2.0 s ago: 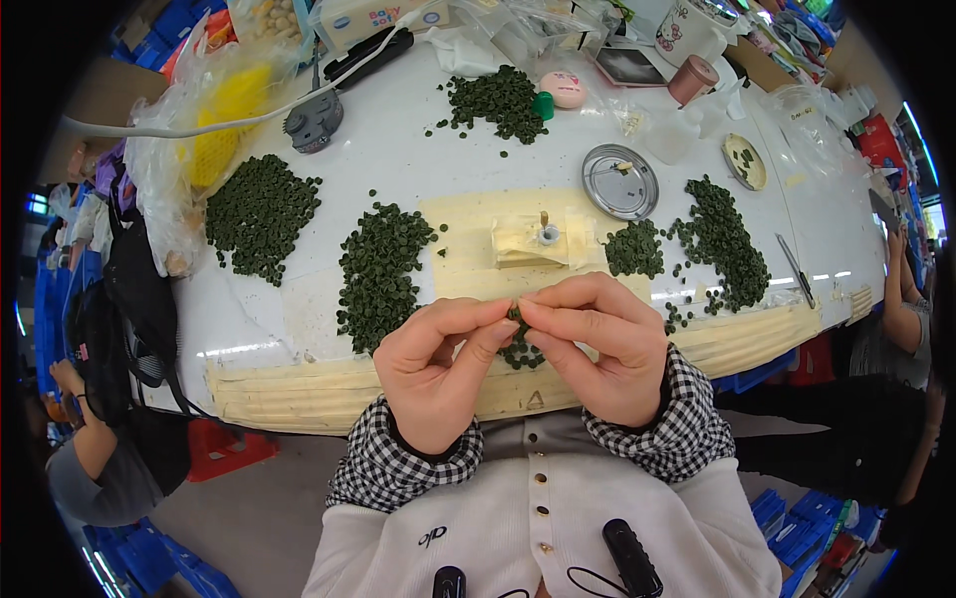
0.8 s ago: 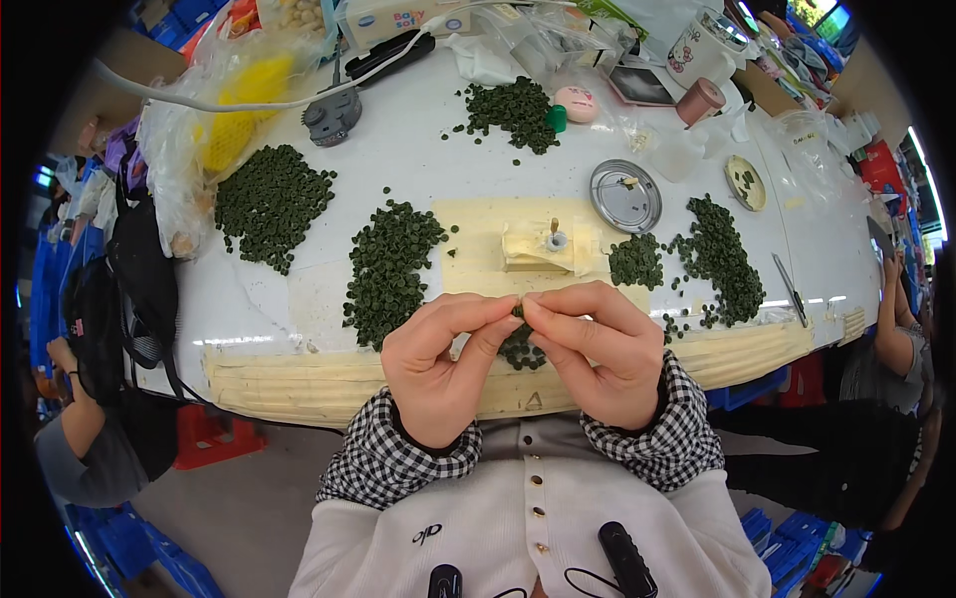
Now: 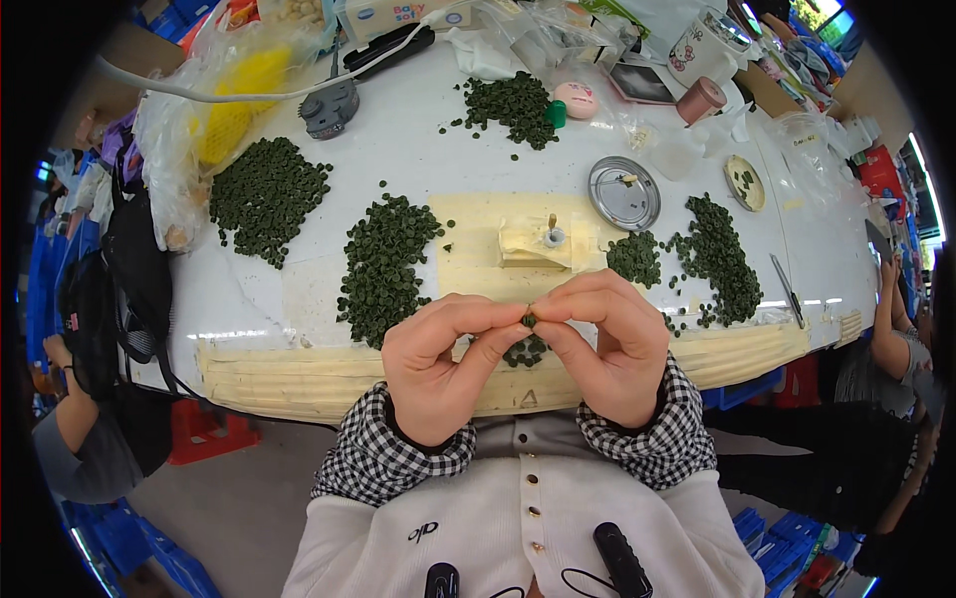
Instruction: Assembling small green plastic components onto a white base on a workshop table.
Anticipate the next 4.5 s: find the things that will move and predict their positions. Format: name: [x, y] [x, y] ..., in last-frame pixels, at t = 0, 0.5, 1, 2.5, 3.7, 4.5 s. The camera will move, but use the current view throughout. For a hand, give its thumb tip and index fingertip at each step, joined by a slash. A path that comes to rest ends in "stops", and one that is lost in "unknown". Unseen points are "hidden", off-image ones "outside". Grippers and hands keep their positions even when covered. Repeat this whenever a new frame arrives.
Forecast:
needle applicator with tan handle: [553, 223] [553, 223] [553, 223] [554, 285] [569, 233] [569, 233]
small green plastic assembly: [529, 318] [530, 325] [530, 324] [522, 311] [512, 306] [518, 312]
right hand: [541, 325]/[539, 306] [541, 331]/[538, 313] [543, 331]/[538, 311] [546, 286]/[551, 276] [548, 340]/[527, 299] [549, 341]/[526, 304]

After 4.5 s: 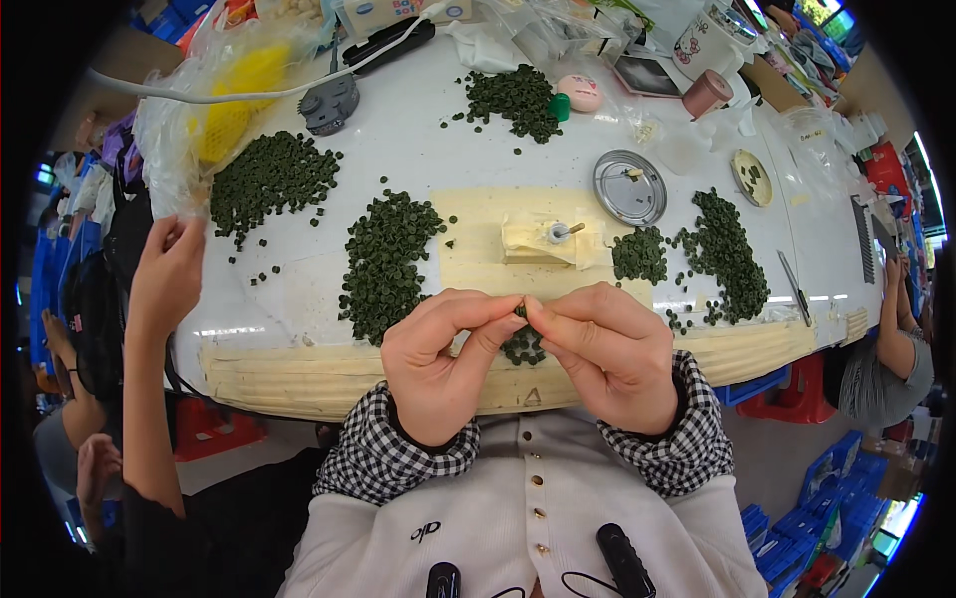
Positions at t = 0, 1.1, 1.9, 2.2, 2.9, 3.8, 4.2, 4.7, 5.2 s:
small green plastic piece: hidden hidden hidden hidden hidden [503, 302] [520, 314] stops
thin green plastic piece: hidden hidden hidden hidden hidden hidden [557, 315] [535, 312] [532, 311]
left hand: [513, 322]/[512, 297] [511, 321]/[511, 295] [514, 322]/[515, 299] [518, 316]/[519, 293] [439, 272]/[451, 242] [496, 318]/[495, 291] [511, 328]/[512, 301] [512, 335]/[516, 310] [512, 337]/[516, 310]
right hand: [553, 339]/[529, 303] [550, 338]/[530, 295] [553, 337]/[533, 299] [555, 328]/[539, 292] [578, 312]/[577, 287] [599, 328]/[603, 319] [562, 326]/[571, 311] [540, 323]/[543, 305] [543, 321]/[539, 303]

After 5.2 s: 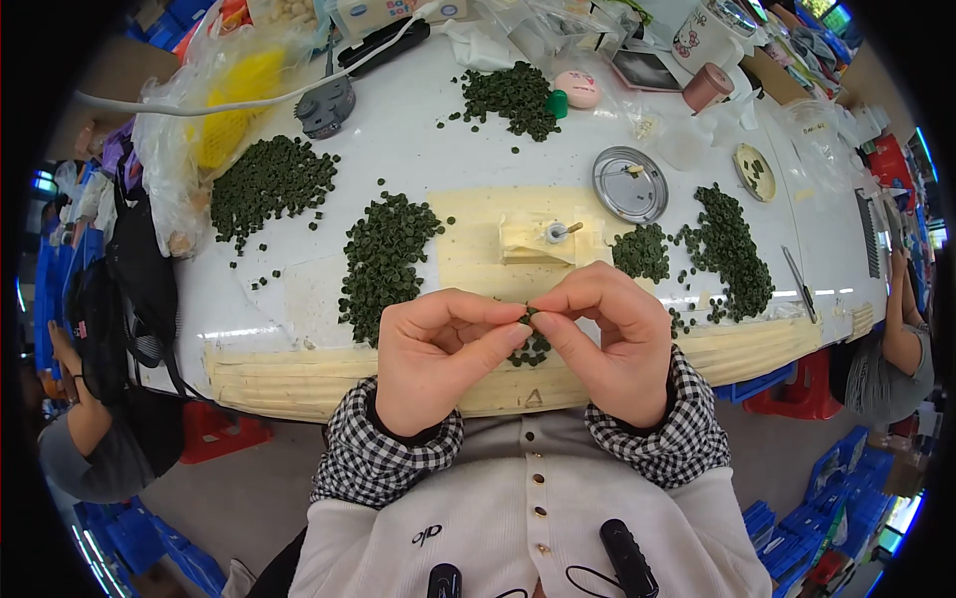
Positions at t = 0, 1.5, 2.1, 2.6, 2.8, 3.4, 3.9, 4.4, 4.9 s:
needle applicator with tan handle: [572, 229] [572, 229] [572, 229] [572, 229] [572, 229] [604, 245] [559, 290] [578, 261] [570, 236]
small green plastic piece: [526, 317] [511, 311] [513, 308] [513, 307] [508, 302] [520, 303] [523, 306] [522, 306] [510, 299]
thin green plastic piece: [532, 312] [515, 311] [517, 307] [516, 306] [511, 301] [522, 303] [525, 306] [524, 306] [512, 299]
left hand: [512, 339]/[516, 311] [500, 327]/[504, 297] [496, 321]/[499, 299] [497, 319]/[500, 297] [495, 318]/[494, 294] [503, 319]/[507, 297] [504, 318]/[506, 301] [503, 319]/[504, 302] [496, 313]/[493, 293]
right hand: [543, 322]/[539, 304] [541, 342]/[518, 305] [541, 339]/[518, 301] [541, 340]/[518, 303] [555, 319]/[549, 269] [616, 255]/[626, 242] [567, 291]/[567, 279] [586, 254]/[593, 249] [581, 248]/[582, 227]

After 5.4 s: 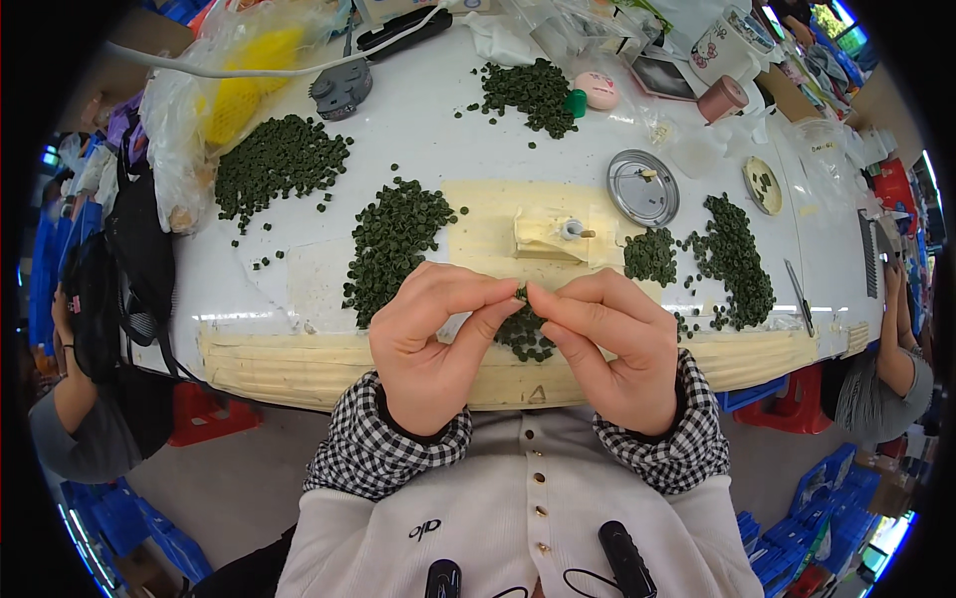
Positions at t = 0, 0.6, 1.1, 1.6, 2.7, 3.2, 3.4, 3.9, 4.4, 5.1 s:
thin green plastic piece: hidden hidden hidden hidden [562, 310] [559, 302] [562, 303] [567, 303] [551, 313] [537, 311]
left hand: [505, 306]/[508, 285] [512, 310]/[512, 291] [515, 313]/[512, 294] [498, 305]/[503, 287] [524, 328]/[532, 304] [515, 307]/[530, 293] [520, 316]/[530, 296] [525, 327]/[528, 300] [526, 329]/[538, 305] [517, 316]/[529, 303]
right hand: [547, 330]/[533, 285] [551, 332]/[533, 291] [558, 331]/[544, 292] [632, 308]/[639, 302] [570, 321]/[564, 293] [568, 316]/[558, 290] [569, 320]/[562, 291] [569, 319]/[565, 298] [558, 323]/[557, 304] [552, 338]/[540, 307]

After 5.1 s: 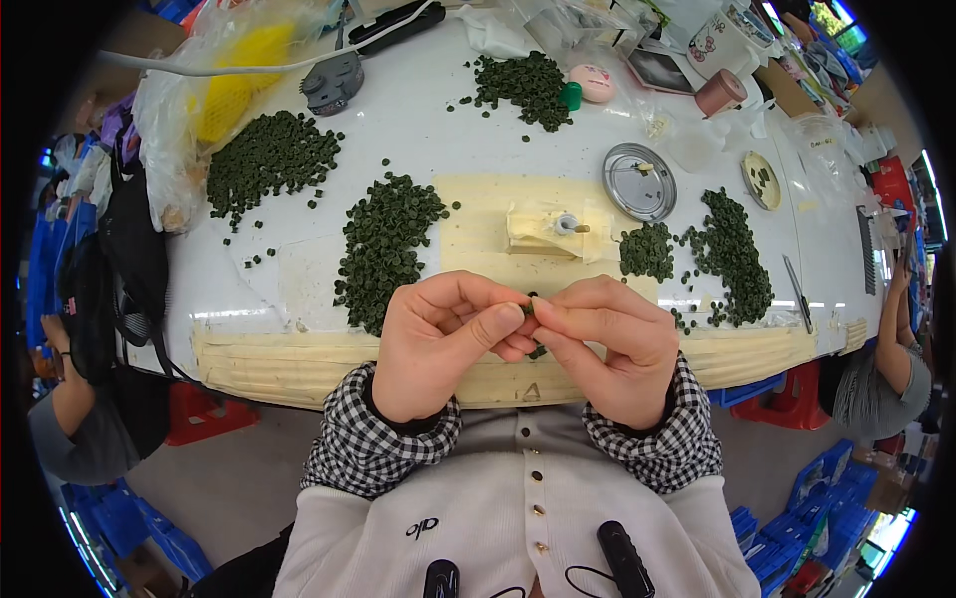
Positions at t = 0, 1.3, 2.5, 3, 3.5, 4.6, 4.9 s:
needle applicator with tan handle: [580, 229] [580, 229] [588, 291] [585, 289] [576, 217] [580, 228] [580, 228]
small green plastic piece: [526, 309] [527, 304] [537, 304] [535, 306] [531, 301] [503, 313] hidden
thin green plastic piece: [530, 308] [530, 304] [538, 304] [536, 306] [532, 302] [505, 313] hidden
left hand: [510, 313]/[522, 300] [511, 319]/[520, 297] [522, 321]/[524, 297] [520, 320]/[522, 296] [517, 320]/[521, 293] [484, 318]/[495, 304] [437, 296]/[444, 281]
right hand: [546, 335]/[533, 304] [547, 336]/[530, 305] [591, 287]/[591, 277] [583, 289]/[588, 278] [584, 230]/[595, 211] [633, 323]/[637, 308] [621, 325]/[628, 318]

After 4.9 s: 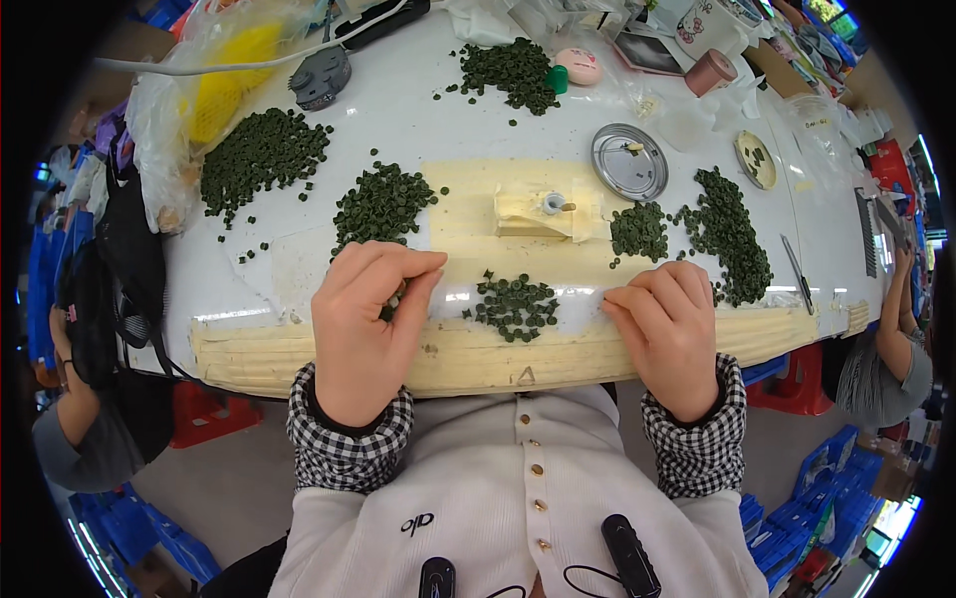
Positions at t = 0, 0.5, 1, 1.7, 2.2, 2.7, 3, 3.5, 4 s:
thin green plastic piece: hidden hidden [560, 296] [553, 288] [536, 296] [530, 294] stops
left hand: [428, 282]/[434, 266] [414, 296]/[411, 285] [493, 307]/[501, 286] [508, 310]/[517, 279] [515, 319]/[519, 288] [507, 307]/[517, 286] stops
right hand: [616, 307]/[623, 299] [599, 313]/[603, 305] [564, 310]/[553, 282] [554, 304]/[547, 279] [540, 306]/[544, 292] [541, 316]/[538, 291] [540, 326]/[529, 297] [546, 321]/[534, 288] [545, 321]/[532, 285]

